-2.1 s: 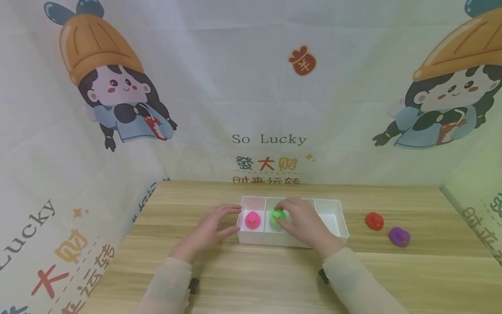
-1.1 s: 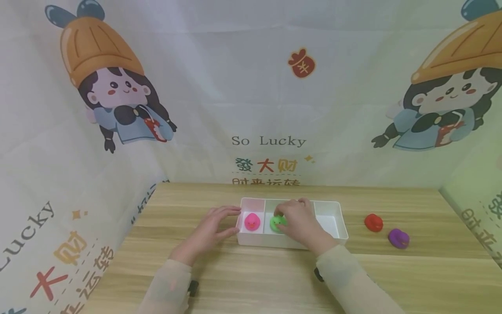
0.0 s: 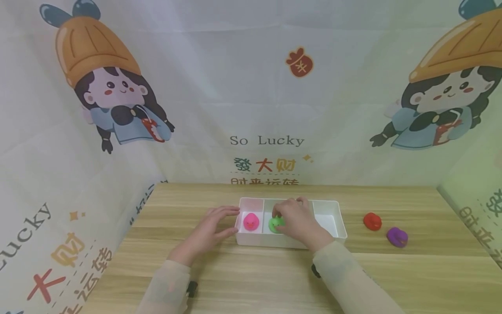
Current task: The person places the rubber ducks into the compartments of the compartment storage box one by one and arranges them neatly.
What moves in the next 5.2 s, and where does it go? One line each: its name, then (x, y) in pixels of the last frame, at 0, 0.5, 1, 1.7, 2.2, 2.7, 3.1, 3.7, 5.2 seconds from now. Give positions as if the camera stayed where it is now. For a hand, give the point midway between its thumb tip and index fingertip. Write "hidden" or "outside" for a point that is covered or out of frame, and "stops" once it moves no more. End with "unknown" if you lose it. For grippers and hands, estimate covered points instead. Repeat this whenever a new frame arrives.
right hand: (267, 219) (267, 217) (273, 216) (283, 214) (287, 214) (294, 213) (301, 213) (311, 213) (332, 215)

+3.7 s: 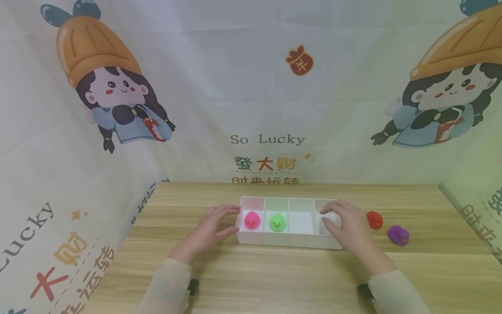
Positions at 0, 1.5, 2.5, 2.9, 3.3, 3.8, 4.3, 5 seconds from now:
right hand: (311, 212) (332, 213) (351, 217) (359, 216) (366, 220) (375, 226) (380, 228) (382, 228)

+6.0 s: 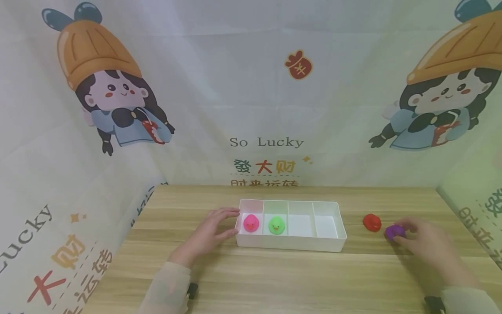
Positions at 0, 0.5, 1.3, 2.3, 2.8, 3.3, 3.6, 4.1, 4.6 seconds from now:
purple rubber duck: (395, 233) (394, 229) (387, 223) (370, 219) (366, 217) (359, 215) (354, 214) (348, 213) (342, 214)
right hand: (378, 226) (376, 222) (369, 218) (354, 214) (350, 212) (344, 210) (340, 209) (334, 209) (328, 209)

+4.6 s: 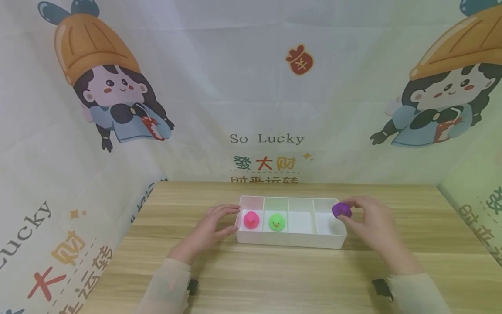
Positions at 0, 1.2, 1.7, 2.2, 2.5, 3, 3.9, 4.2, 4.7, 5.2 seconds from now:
purple rubber duck: (342, 211) (323, 213) (317, 214) (310, 214) (306, 215) (303, 215) (301, 216) (300, 218) stops
right hand: (328, 206) (311, 209) (306, 210) (298, 210) (294, 210) (291, 210) (289, 212) (289, 214) stops

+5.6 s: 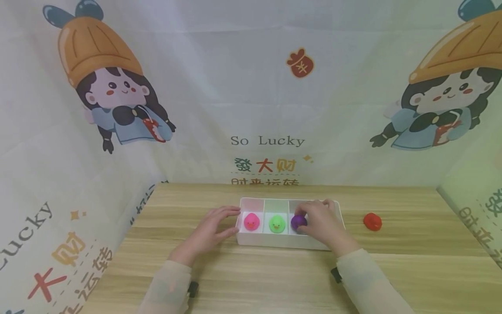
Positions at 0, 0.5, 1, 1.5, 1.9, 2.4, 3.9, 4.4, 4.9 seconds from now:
right hand: (287, 219) (288, 220) (289, 221) (286, 219) (285, 216) (291, 212) (315, 210) (322, 211) (326, 211)

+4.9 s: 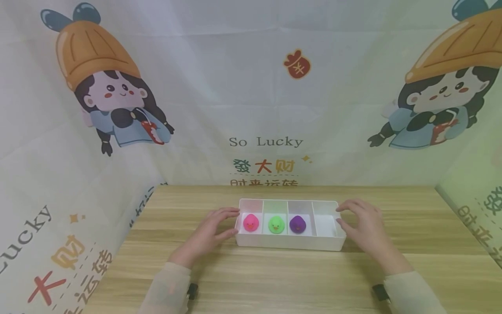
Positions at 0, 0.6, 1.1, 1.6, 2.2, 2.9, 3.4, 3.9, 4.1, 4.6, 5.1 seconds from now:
right hand: (325, 211) (330, 212) (335, 213) (340, 213) (347, 215) (353, 218) (356, 218) stops

